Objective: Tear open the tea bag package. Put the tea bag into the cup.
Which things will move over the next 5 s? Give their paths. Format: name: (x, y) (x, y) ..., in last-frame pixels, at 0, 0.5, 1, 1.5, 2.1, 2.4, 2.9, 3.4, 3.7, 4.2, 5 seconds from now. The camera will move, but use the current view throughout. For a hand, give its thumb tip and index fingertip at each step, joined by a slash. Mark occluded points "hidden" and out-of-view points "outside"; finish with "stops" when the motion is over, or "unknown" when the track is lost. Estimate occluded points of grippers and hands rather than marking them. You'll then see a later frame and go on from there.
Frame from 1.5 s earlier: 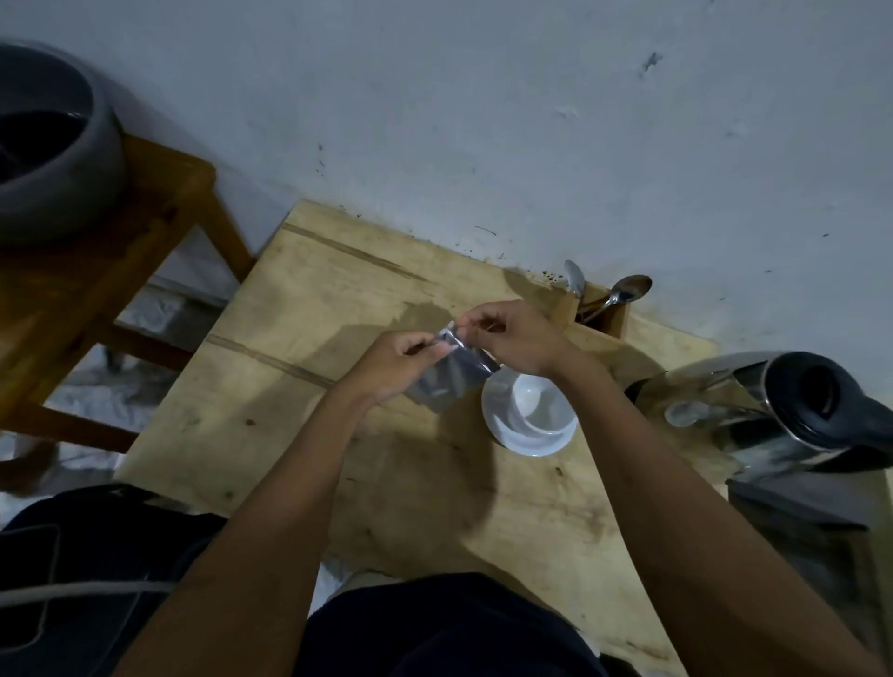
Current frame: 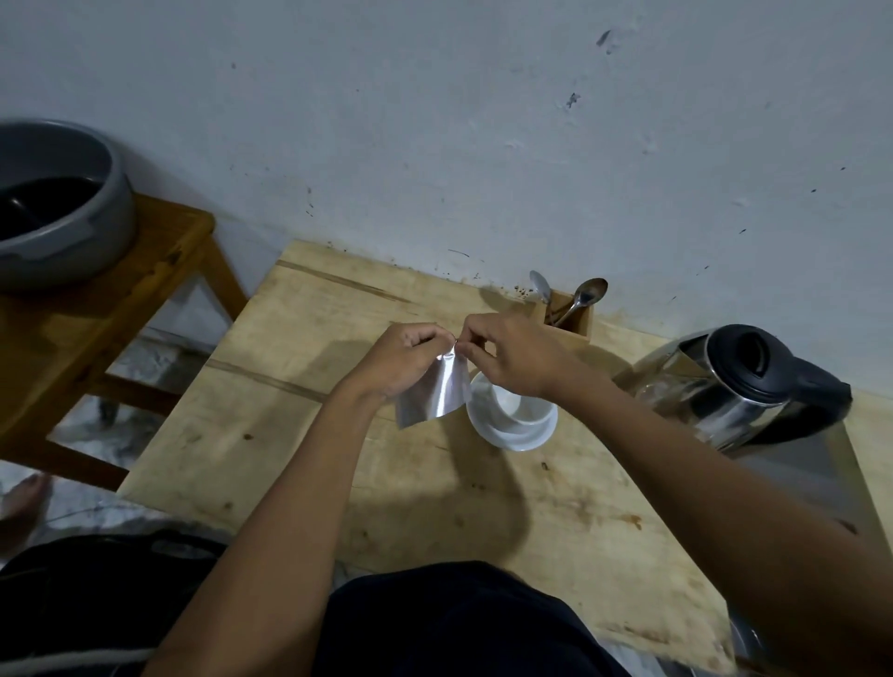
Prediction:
silver foil tea packet: (431, 388) (426, 369) (439, 364) (420, 341) (403, 353) (410, 347) (468, 358) (552, 370) (578, 381) (562, 381) (540, 383)
narrow silver foil strip: hidden hidden hidden (468, 338) (462, 388) (453, 438) stops
left hand: (451, 340)/(463, 353) (447, 314)/(455, 333) (455, 336)/(455, 350) (427, 318)/(436, 326) (404, 321)/(399, 343) (407, 318)/(413, 338) (443, 339)/(455, 344) (522, 364)/(526, 373) (503, 363)/(504, 361) (483, 385)/(490, 383) (483, 387)/(489, 381)
right hand: (460, 345)/(468, 353) (460, 331)/(462, 337) (462, 326)/(464, 331) (493, 334)/(489, 334) (463, 354)/(458, 348) (446, 340)/(433, 351) (500, 337)/(489, 342) (565, 389)/(559, 386) (593, 397)/(601, 390) (578, 383)/(591, 363) (558, 365)/(551, 361)

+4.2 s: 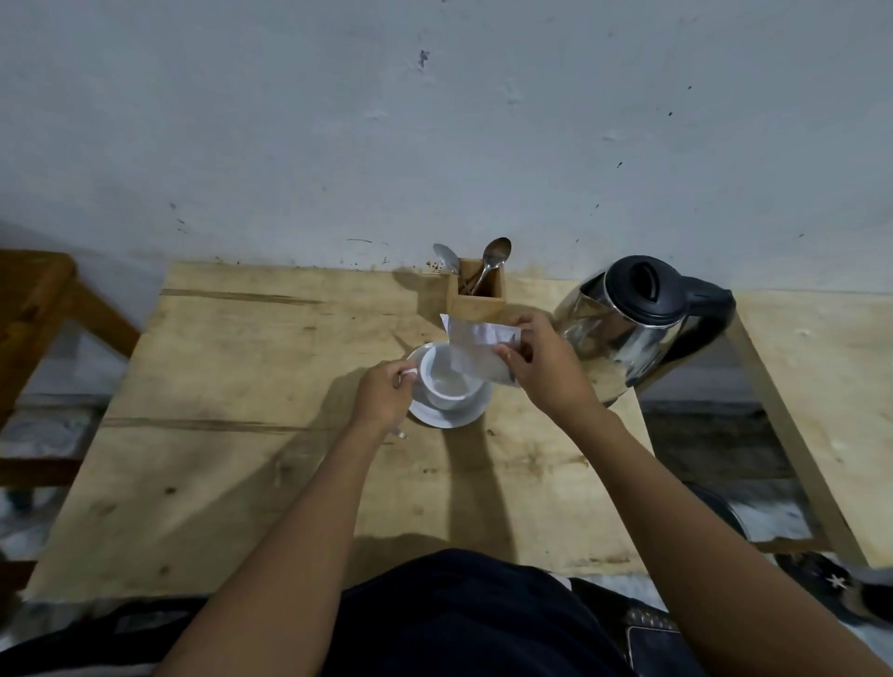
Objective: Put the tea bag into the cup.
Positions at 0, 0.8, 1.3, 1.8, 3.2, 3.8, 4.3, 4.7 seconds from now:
silver foil tea packet: (483, 349) (464, 356) (452, 359) (452, 348) (458, 352) (459, 347) stops
left hand: (411, 371)/(419, 366) (411, 372)/(418, 365) (426, 357)/(428, 348) (424, 350)/(426, 351) (429, 345)/(428, 343) stops
right hand: (498, 347)/(507, 324) (476, 334)/(469, 331) (460, 334)/(458, 331) (482, 333)/(478, 328) (486, 338)/(488, 338) (486, 337)/(489, 336) (492, 336)/(495, 337) (496, 341)/(495, 339)

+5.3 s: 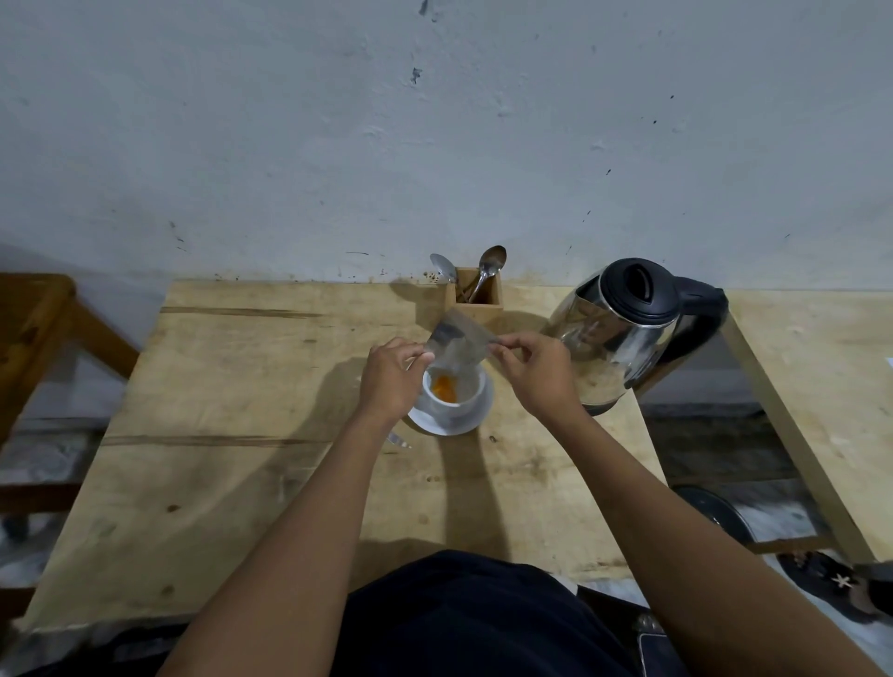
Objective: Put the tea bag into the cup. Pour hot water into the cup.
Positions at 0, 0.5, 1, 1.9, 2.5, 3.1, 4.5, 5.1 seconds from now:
silver foil tea packet: (458, 345) (463, 342) (462, 339) (465, 333) (466, 344) (480, 341) (360, 400) (372, 404)
left hand: (427, 354)/(429, 356) (437, 357)/(438, 356) (440, 351)/(442, 351) (444, 348)/(439, 352) (439, 345)/(434, 345) (453, 348)/(449, 351) (359, 357)/(371, 364) (389, 416)/(382, 393)
right hand: (490, 347)/(487, 344) (495, 351)/(492, 346) (474, 358)/(481, 359) (478, 334)/(489, 351) (484, 352)/(501, 369) (480, 353)/(491, 365) (432, 365)/(451, 346) (438, 366)/(452, 347)

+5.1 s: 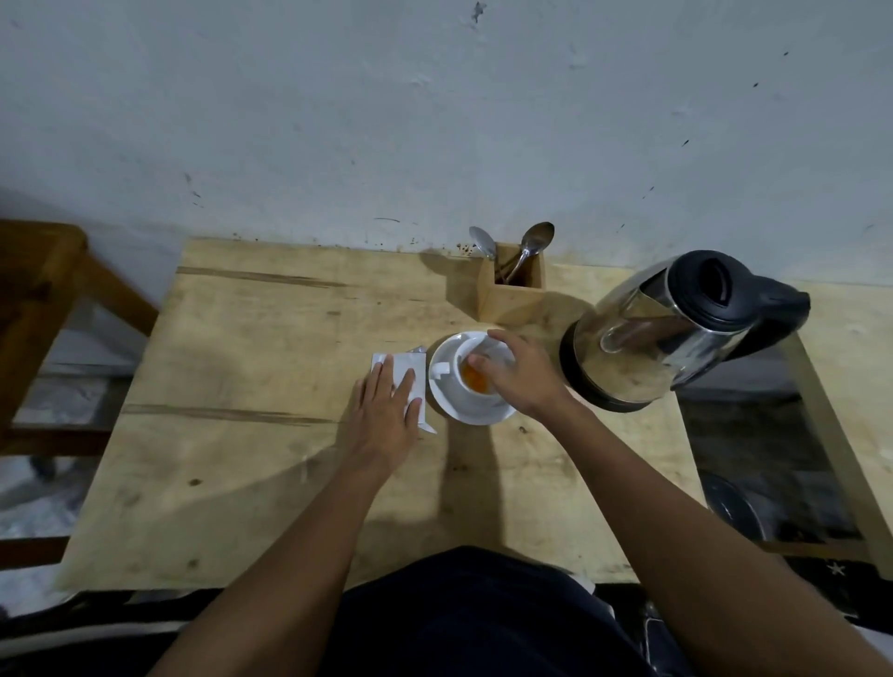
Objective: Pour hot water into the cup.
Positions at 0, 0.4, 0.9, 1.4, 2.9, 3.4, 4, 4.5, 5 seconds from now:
steel electric kettle with black lid: (664, 331) (664, 331) (664, 331) (660, 335) (657, 334) (634, 337) (644, 346) (650, 353) (655, 355)
left hand: (415, 400)/(408, 374) (415, 371)/(411, 357) (449, 360)/(456, 374) (448, 358)/(452, 366) (452, 359)/(460, 371) (454, 357)/(459, 361) stops
right hand: (472, 354)/(487, 332) (479, 357)/(492, 330) (707, 282)/(705, 265) (763, 277)/(747, 294) (665, 271)/(760, 267) (605, 273)/(641, 270) (586, 284)/(632, 281) (591, 290)/(642, 286) (594, 291)/(647, 285)

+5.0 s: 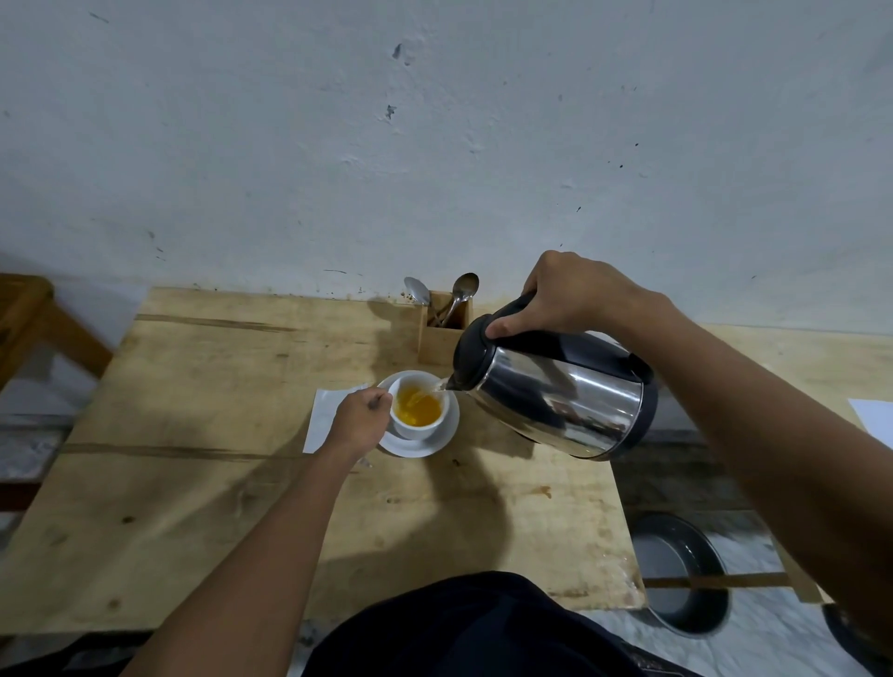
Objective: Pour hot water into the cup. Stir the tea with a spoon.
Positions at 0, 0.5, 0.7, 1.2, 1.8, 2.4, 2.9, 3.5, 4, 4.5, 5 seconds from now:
steel electric kettle with black lid: (553, 384) (556, 381) (556, 381) (558, 379) (551, 364) (562, 351) (570, 352) (579, 366) stops
right hand: (484, 327)/(535, 323) (488, 322)/(540, 319) (488, 324)/(539, 318) (492, 318)/(543, 317) (545, 293)/(584, 307) (599, 298)/(619, 318) (626, 295)/(635, 327) (662, 298)/(657, 349) (597, 287)/(591, 285) (430, 301)/(441, 317) (428, 305)/(433, 316)

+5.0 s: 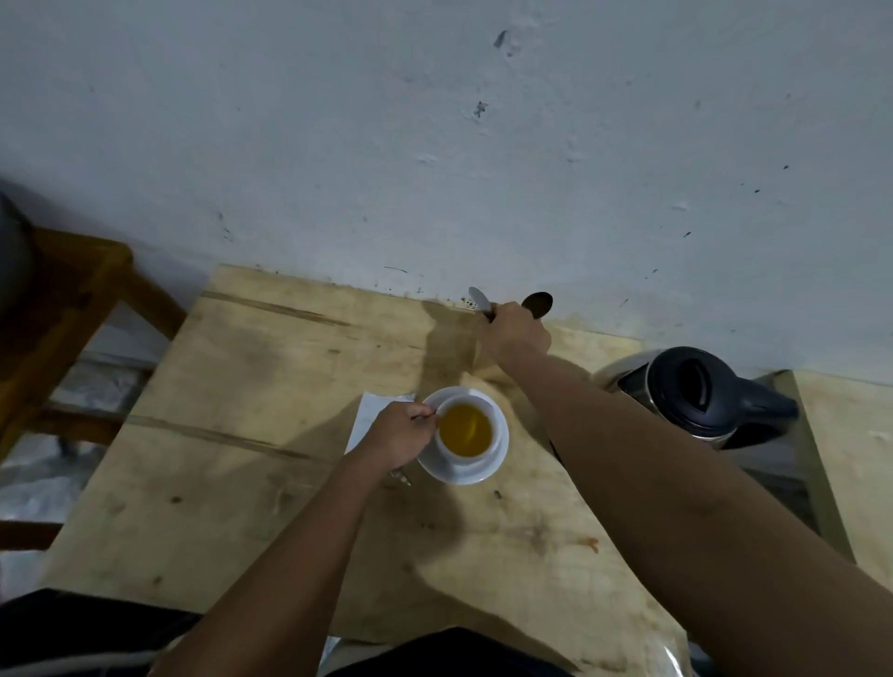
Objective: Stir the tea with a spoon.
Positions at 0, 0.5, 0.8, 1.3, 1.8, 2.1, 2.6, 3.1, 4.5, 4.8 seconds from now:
metal spoon: (491, 315) (542, 311) (545, 382) (502, 426) (488, 432) (486, 408) (479, 428) (492, 411) (488, 411) (494, 433)
right hand: (490, 320)/(494, 332) (536, 298)/(531, 308) (543, 358)/(524, 375) (513, 443)/(509, 429) (500, 433)/(502, 432) (504, 401)/(507, 412) (488, 416)/(500, 430) (510, 401)/(509, 402) (504, 403)/(509, 422) (512, 419)/(519, 437)

